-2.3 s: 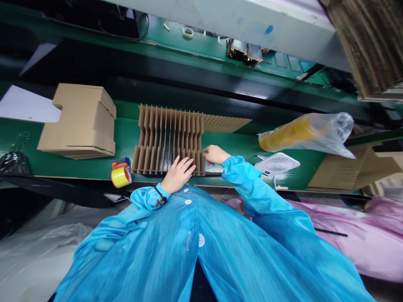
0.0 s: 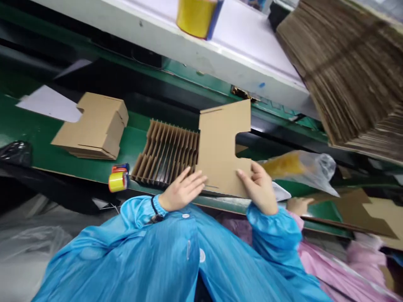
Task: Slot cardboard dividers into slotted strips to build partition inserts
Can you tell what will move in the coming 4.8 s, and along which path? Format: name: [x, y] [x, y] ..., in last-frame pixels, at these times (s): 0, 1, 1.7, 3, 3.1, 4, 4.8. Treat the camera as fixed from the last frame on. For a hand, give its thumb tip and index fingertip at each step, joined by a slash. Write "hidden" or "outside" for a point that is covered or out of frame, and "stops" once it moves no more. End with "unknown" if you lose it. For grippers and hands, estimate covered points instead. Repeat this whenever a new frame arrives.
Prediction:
notched cardboard divider: [220, 149] [224, 156] [217, 155] [211, 156] [211, 156] [208, 155] [207, 160]
left hand: [199, 192]/[204, 187] [191, 192]/[196, 182] stops
right hand: [235, 170]/[237, 160] [240, 172]/[239, 161] [228, 169]/[228, 160] [216, 175]/[220, 163] [217, 175]/[221, 163] [208, 179]/[213, 166] [211, 145]/[212, 146]

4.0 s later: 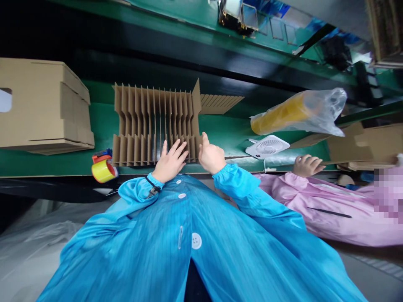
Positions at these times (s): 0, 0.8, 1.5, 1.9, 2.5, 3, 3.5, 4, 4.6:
notched cardboard divider: [196, 120] [197, 126] [199, 126] [198, 128] [197, 130] [196, 133] [196, 129] [194, 130] [196, 134]
left hand: [184, 162]/[189, 153] [183, 163]/[187, 155] [182, 164]/[185, 156] [192, 100]/[193, 97] [192, 98]/[191, 99] [191, 97]/[191, 99] [191, 94]/[192, 96] [192, 118]/[196, 108] [181, 169]/[183, 159]
right hand: [201, 148]/[205, 132] [199, 106]/[200, 107] [206, 107]/[205, 110] [203, 107]/[201, 111] [201, 109]/[199, 113] [195, 111]/[195, 114] [198, 140]/[197, 142] [195, 141]/[195, 146] [200, 148]/[198, 149]

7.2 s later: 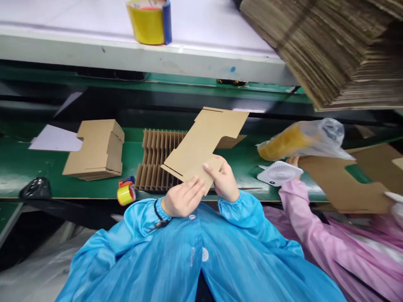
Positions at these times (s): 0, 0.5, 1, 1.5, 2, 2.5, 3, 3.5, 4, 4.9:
notched cardboard divider: [203, 144] [225, 151] [217, 154] [210, 156] [210, 156] [208, 156] [208, 157] [209, 157] [208, 159] [207, 161]
left hand: [198, 198]/[207, 192] [197, 191]/[200, 183] [197, 191]/[200, 183] [197, 191]/[200, 183] [197, 191]/[201, 184] [197, 190]/[200, 185] [197, 190]/[199, 185] [196, 190]/[199, 186] [200, 132]/[202, 132] [202, 135]/[203, 138]
right hand: [207, 160]/[207, 154] [239, 163]/[238, 156] [227, 162]/[226, 155] [216, 166]/[215, 161] [216, 166]/[214, 162] [212, 170]/[212, 165] [212, 171]/[211, 166] [209, 140]/[211, 141] [209, 141]/[209, 143] [207, 143]/[207, 145]

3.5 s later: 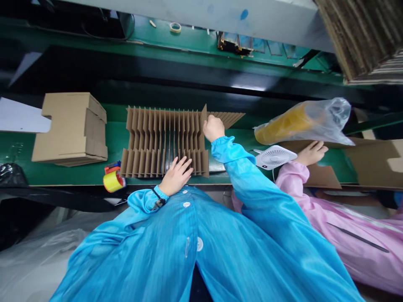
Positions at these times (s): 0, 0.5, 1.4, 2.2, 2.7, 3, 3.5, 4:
notched cardboard divider: [203, 140] [203, 143] [201, 145] [201, 146] [200, 146] [191, 142] stops
left hand: [189, 175]/[192, 171] [195, 111]/[197, 111] [197, 115]/[198, 119] [190, 135]/[201, 129] [189, 135]/[199, 127] [131, 132]/[130, 120] unknown
right hand: [205, 121]/[207, 122] [205, 122]/[204, 124] [202, 124]/[202, 127] [203, 162]/[204, 167] [200, 163]/[203, 170] [208, 166]/[201, 162] unknown

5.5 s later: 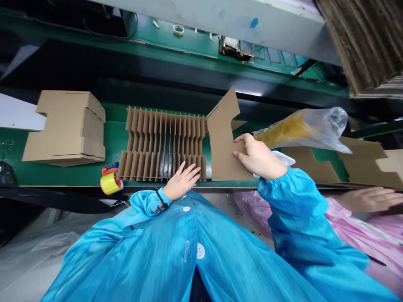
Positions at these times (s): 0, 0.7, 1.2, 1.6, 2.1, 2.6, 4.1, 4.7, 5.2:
notched cardboard divider: [222, 139] [216, 141] [211, 142] [208, 143] [208, 145] [207, 146] [207, 148] hidden hidden
notched cardboard divider: [62, 124] [62, 124] [62, 124] [62, 124] [62, 124] [62, 124] [61, 126] [191, 139] [231, 143]
left hand: [195, 183]/[199, 176] [192, 179]/[200, 177] [192, 179]/[199, 177] [192, 179]/[198, 177] [191, 179]/[197, 177] [190, 179]/[198, 176] [16, 150]/[18, 151] [205, 193]/[214, 189] [201, 180]/[207, 173]
right hand: [237, 152]/[235, 143] [226, 157]/[225, 146] [216, 160]/[215, 151] [209, 160]/[211, 155] [211, 138]/[215, 124] [205, 146]/[207, 146] [211, 151]/[211, 150] [204, 156]/[205, 139] [247, 159]/[247, 144]

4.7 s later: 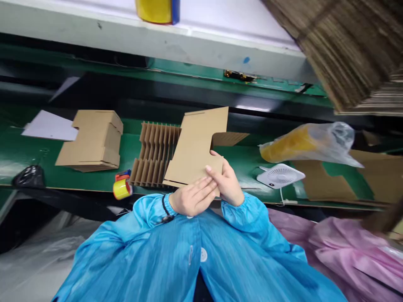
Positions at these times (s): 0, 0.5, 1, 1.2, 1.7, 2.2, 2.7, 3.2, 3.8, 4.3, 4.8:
notched cardboard divider: [196, 149] [234, 154] [229, 151] [227, 150] [219, 155] [222, 150] [224, 148] [221, 147] [221, 149] [222, 149] [226, 152]
left hand: [209, 200]/[218, 195] [206, 190]/[212, 183] [204, 188]/[211, 183] stops
right hand: [208, 164]/[210, 149] [250, 170]/[250, 155] [243, 162]/[243, 148] [239, 163]/[239, 148] [226, 172]/[226, 158] [229, 172]/[230, 159] [233, 172]/[233, 158] [227, 172]/[228, 160] [228, 174]/[229, 161] [231, 173]/[233, 159] [236, 176]/[237, 163]

